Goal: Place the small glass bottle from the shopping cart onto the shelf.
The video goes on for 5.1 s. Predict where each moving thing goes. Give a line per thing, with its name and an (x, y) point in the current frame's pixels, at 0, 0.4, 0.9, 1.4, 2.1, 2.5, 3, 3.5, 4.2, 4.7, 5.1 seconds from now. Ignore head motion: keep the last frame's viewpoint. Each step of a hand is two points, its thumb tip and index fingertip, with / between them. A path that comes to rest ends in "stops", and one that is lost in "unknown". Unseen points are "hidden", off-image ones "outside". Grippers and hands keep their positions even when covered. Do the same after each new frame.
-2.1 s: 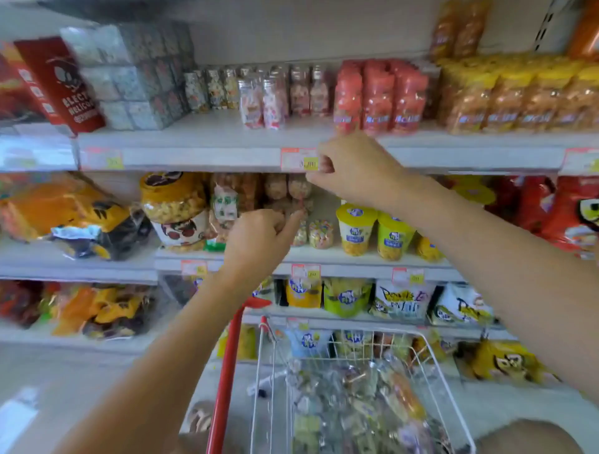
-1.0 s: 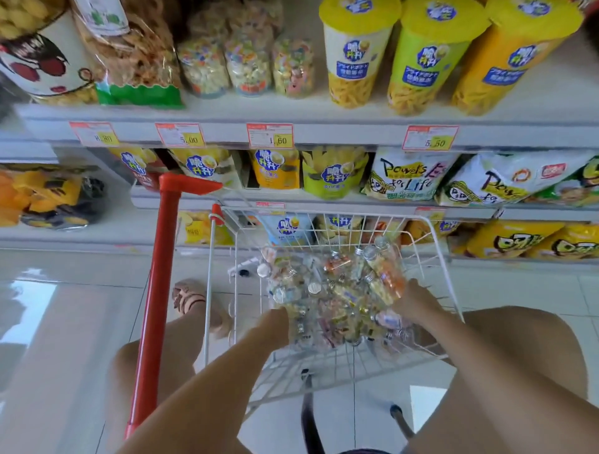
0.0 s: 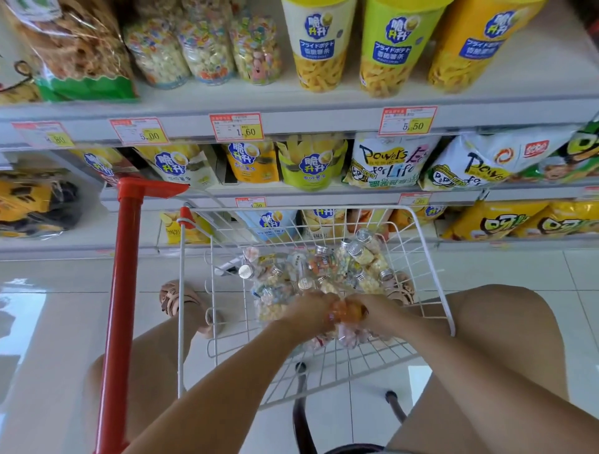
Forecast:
orange candy bottle with yellow lid: (347, 312) (319, 286) (146, 356) hidden hidden hidden hidden hidden hidden hidden hidden
small glass bottle of pink candy: hidden (372, 291) (359, 208) hidden hidden hidden hidden hidden hidden hidden hidden
left hand: (333, 316)/(336, 301) (323, 301)/(319, 280) (243, 237)/(274, 231) unknown
right hand: (346, 321)/(338, 311) (370, 295)/(373, 280) (372, 191)/(364, 180) unknown

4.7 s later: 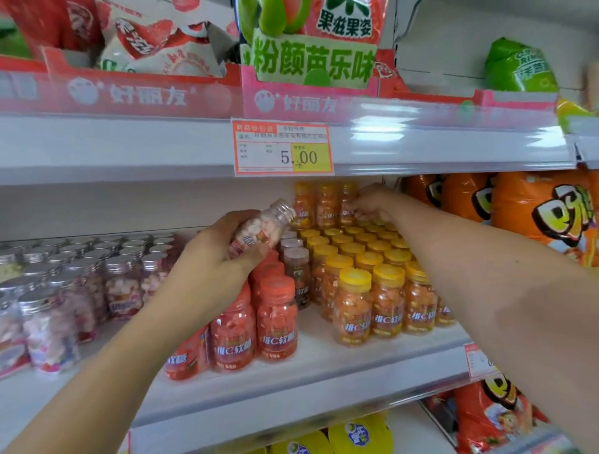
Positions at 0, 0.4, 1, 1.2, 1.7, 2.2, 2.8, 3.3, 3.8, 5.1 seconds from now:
small glass bottle of pink candy: (261, 230) (270, 226) (210, 307) (98, 308) (119, 303) (111, 308) stops
left hand: (262, 237)/(265, 208) (272, 233)/(269, 206) (240, 332)/(209, 283) (83, 351)/(29, 309) (42, 342)/outside (5, 362)/outside outside outside outside unknown
right hand: (342, 209)/(346, 206) (364, 216)/(355, 212) (213, 292)/(210, 250) (74, 310)/(107, 255) (120, 293)/(128, 271) (80, 294)/(95, 249) outside outside outside outside

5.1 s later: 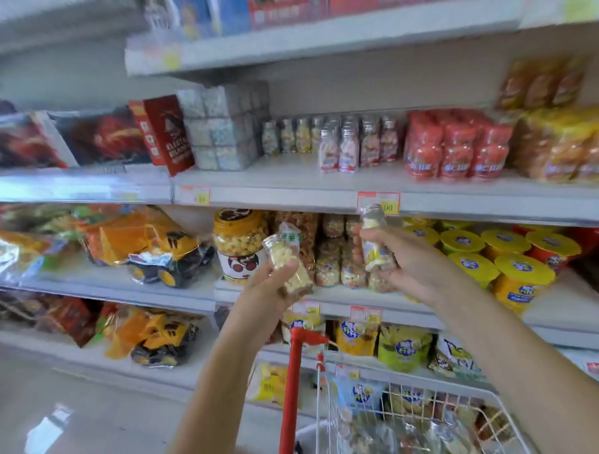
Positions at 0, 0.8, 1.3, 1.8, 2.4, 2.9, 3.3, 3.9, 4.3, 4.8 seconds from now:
small glass bottle of yellow candy: (287, 265) (278, 150) (294, 145) (301, 140) stops
small glass bottle of yellow candy: (376, 239) (304, 135) (314, 144) (316, 139) stops
left hand: (296, 262)/(300, 260) (289, 142)/(271, 149) (292, 158)/(285, 159) (292, 142)/(293, 140) (331, 150)/(314, 149) (329, 163)/(321, 155) (326, 155)/(325, 163) (372, 419)/(369, 413) outside outside
right hand: (357, 239)/(350, 234) (302, 135)/(294, 121) (310, 137)/(304, 127) (315, 133)/(311, 118) (319, 96)/(331, 96) (345, 144)/(343, 124) (358, 133)/(359, 123) (419, 401)/(425, 398) outside outside

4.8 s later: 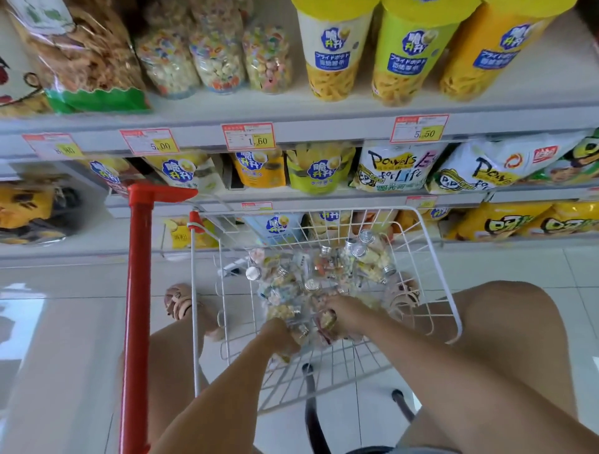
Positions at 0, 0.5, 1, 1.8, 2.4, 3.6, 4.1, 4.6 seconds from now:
small glass bottle of yellow candy: (293, 339) (291, 280) hidden hidden outside outside stops
small glass bottle of yellow candy: (328, 320) (349, 262) hidden hidden outside outside stops
left hand: (297, 349)/(292, 342) (299, 277)/(293, 284) outside outside outside (253, 257)/(250, 253) (297, 306)/(293, 285) (318, 267)/(309, 255)
right hand: (330, 337)/(321, 312) (339, 244)/(334, 252) unknown

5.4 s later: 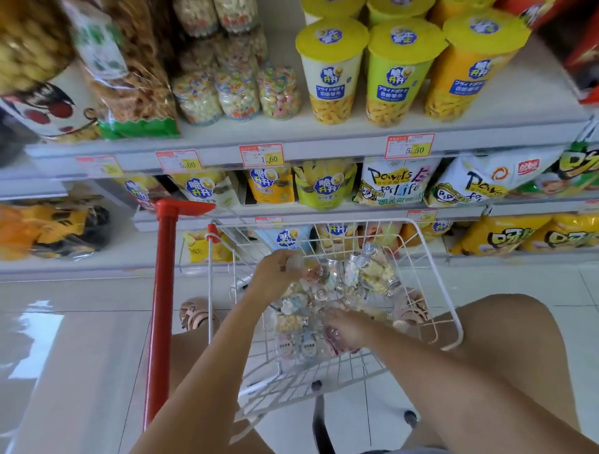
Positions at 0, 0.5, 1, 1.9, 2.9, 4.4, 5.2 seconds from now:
brown candy bottle with white lid: (306, 269) (240, 234) hidden outside outside outside outside
small glass bottle of pink candy: (335, 335) (337, 242) hidden outside stops
left hand: (304, 271)/(298, 261) (233, 234)/(226, 210) unknown
right hand: (342, 339)/(324, 329) (328, 241)/(344, 228) unknown

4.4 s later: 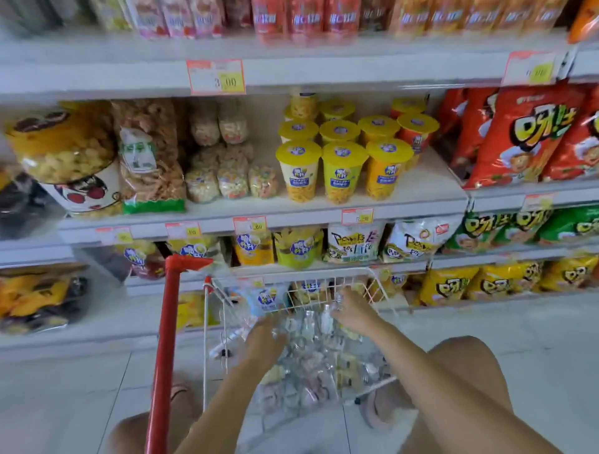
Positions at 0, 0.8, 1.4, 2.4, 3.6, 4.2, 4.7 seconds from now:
small glass bottle of yellow candy: hidden (329, 308) (280, 280) outside (105, 2) (111, 4) outside
small glass bottle of pink candy: hidden hidden (327, 273) outside hidden outside outside
left hand: (285, 333)/(283, 322) (336, 316)/(338, 307) (280, 267)/(274, 273) outside (132, 40)/(110, 20) (131, 36)/(109, 16) (134, 34)/(111, 24)
right hand: (330, 311)/(338, 293) (359, 312)/(334, 292) (320, 253)/(336, 264) outside outside (180, 5)/(199, 32) (181, 1)/(192, 16)

